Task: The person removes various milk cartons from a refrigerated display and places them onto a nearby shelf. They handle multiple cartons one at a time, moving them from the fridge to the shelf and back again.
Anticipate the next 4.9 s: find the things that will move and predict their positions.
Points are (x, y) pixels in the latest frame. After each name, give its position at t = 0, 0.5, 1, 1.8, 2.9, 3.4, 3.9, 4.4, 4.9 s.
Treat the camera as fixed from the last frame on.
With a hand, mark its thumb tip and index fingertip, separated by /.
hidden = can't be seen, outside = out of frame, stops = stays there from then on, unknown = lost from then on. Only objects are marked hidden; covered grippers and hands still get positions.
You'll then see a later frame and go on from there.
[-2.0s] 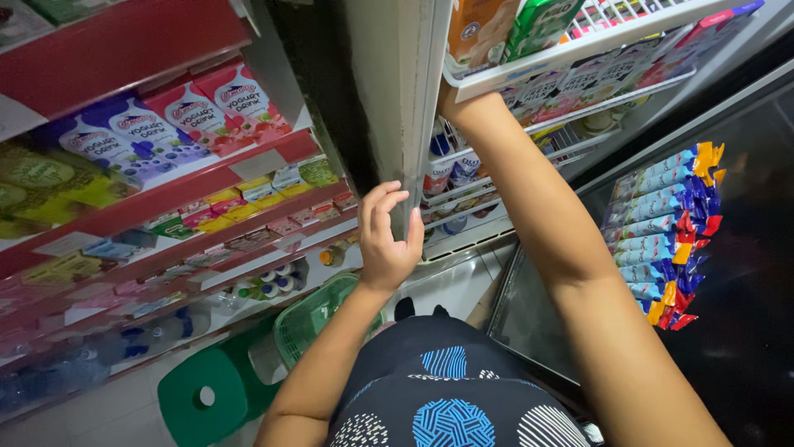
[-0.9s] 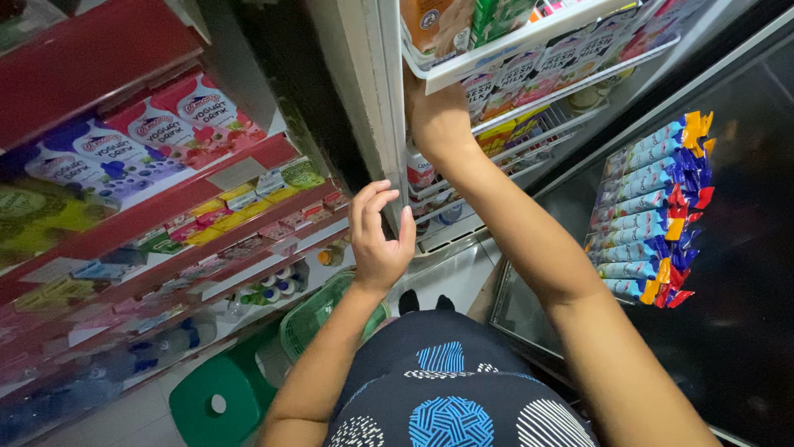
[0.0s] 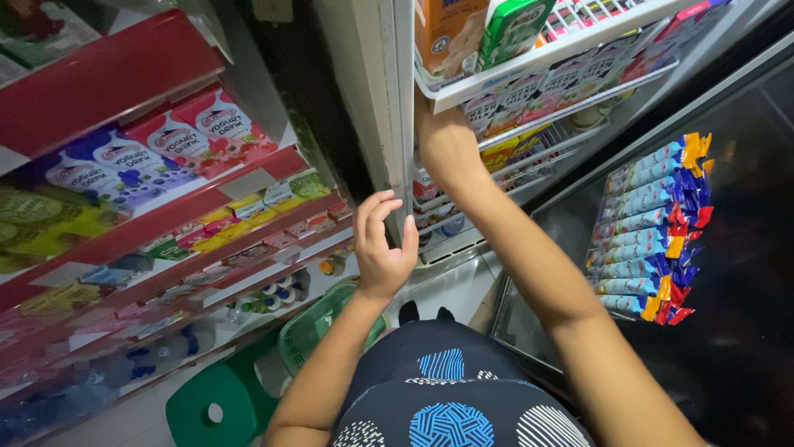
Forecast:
right hand: (425, 122)/(418, 79) (415, 125)/(421, 84) (425, 101)/(424, 84) (419, 86)/(420, 71) (417, 138)/(427, 98) (404, 122)/(433, 91) (402, 124)/(424, 84) (416, 98)/(413, 67) (401, 79)/(394, 51)

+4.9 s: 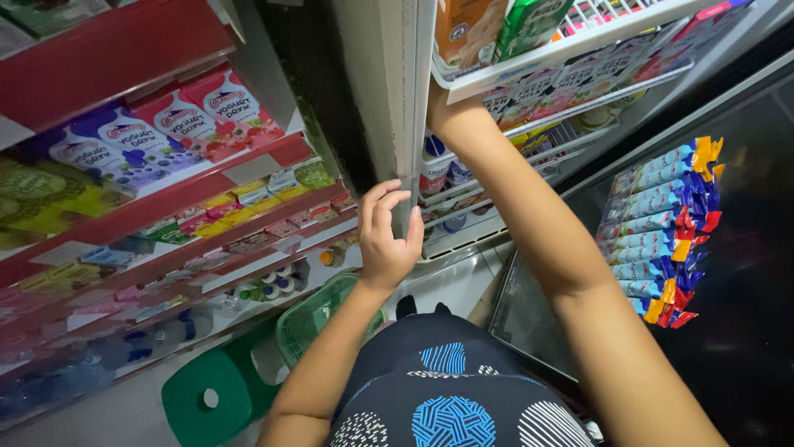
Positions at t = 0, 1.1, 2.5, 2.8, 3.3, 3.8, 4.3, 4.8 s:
pair of orange milk cartons: (468, 31) (468, 31) (499, 184) (470, 163) (452, 135) (442, 107) (443, 112) (437, 109)
left hand: (415, 210)/(404, 194) (410, 208)/(400, 189) (460, 239)/(451, 212) (471, 233)/(455, 195) (473, 211)/(446, 166) (486, 197)/(446, 154) (476, 190)/(456, 150) (472, 165)/(448, 133)
right hand: (409, 68)/(404, 39) (440, 177)/(431, 146) (516, 226)/(526, 132) (483, 197)/(489, 133) (458, 171)/(459, 114) (443, 143)/(455, 102) (480, 141)/(481, 129) (481, 154)/(481, 146)

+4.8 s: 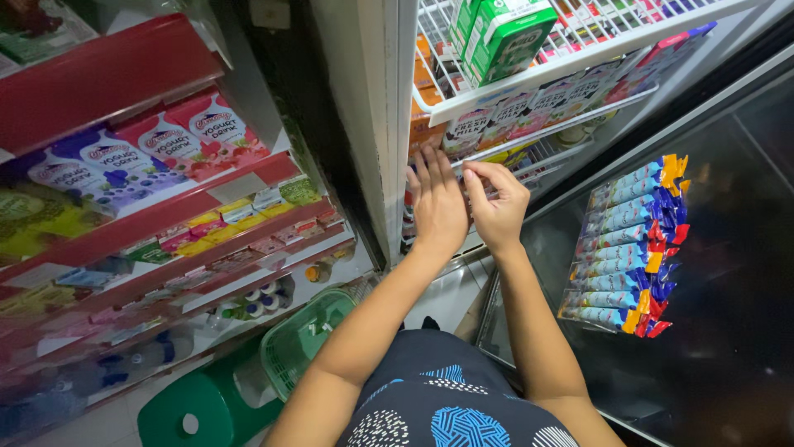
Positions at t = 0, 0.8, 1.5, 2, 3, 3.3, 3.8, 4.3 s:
light green matcha milk carton: hidden hidden hidden hidden (311, 295) (316, 294) (284, 327) (310, 320)
light green matcha milk carton: hidden hidden hidden hidden (317, 296) (323, 293) (295, 328) (327, 350)
left hand: (460, 182)/(437, 151) (466, 180)/(434, 146) (380, 293)/(378, 270) (203, 400)/(182, 389) (304, 357)/(297, 349) (307, 356)/(301, 348) (293, 353)/(263, 328) (319, 334)/(309, 302)
right hand: (469, 171)/(469, 164) (477, 183)/(477, 174) (455, 264)/(459, 250) (350, 353)/(351, 343) (314, 309)/(315, 282) (322, 297)/(317, 286) (310, 336)/(306, 311) (332, 331)/(337, 291)

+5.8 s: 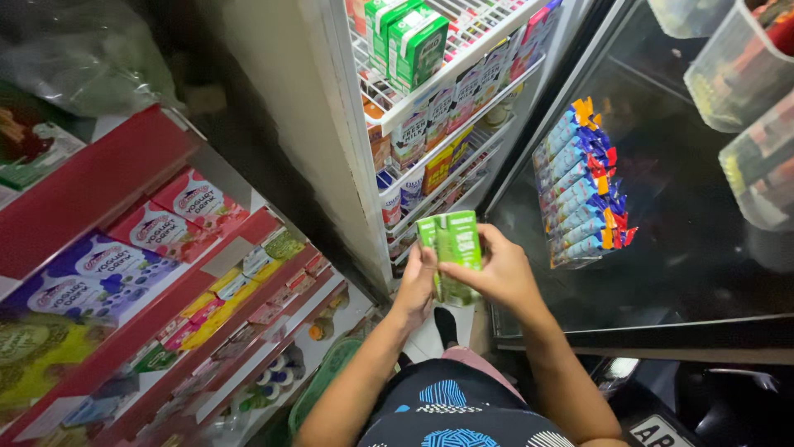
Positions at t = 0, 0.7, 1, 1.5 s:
pair of orange milk cartons: (377, 142) (377, 142) (393, 126) (408, 138)
light green matcha milk carton: (429, 248) (398, 219) (378, 228) (357, 225)
light green matcha milk carton: (460, 255) (418, 267) (397, 273) (380, 264)
left hand: (429, 253)/(439, 238) (418, 273)/(412, 232) (401, 283)/(388, 237) (383, 272)/(371, 233)
right hand: (444, 267)/(461, 232) (414, 163)/(403, 133) (390, 147)/(367, 116) (408, 146)/(387, 124)

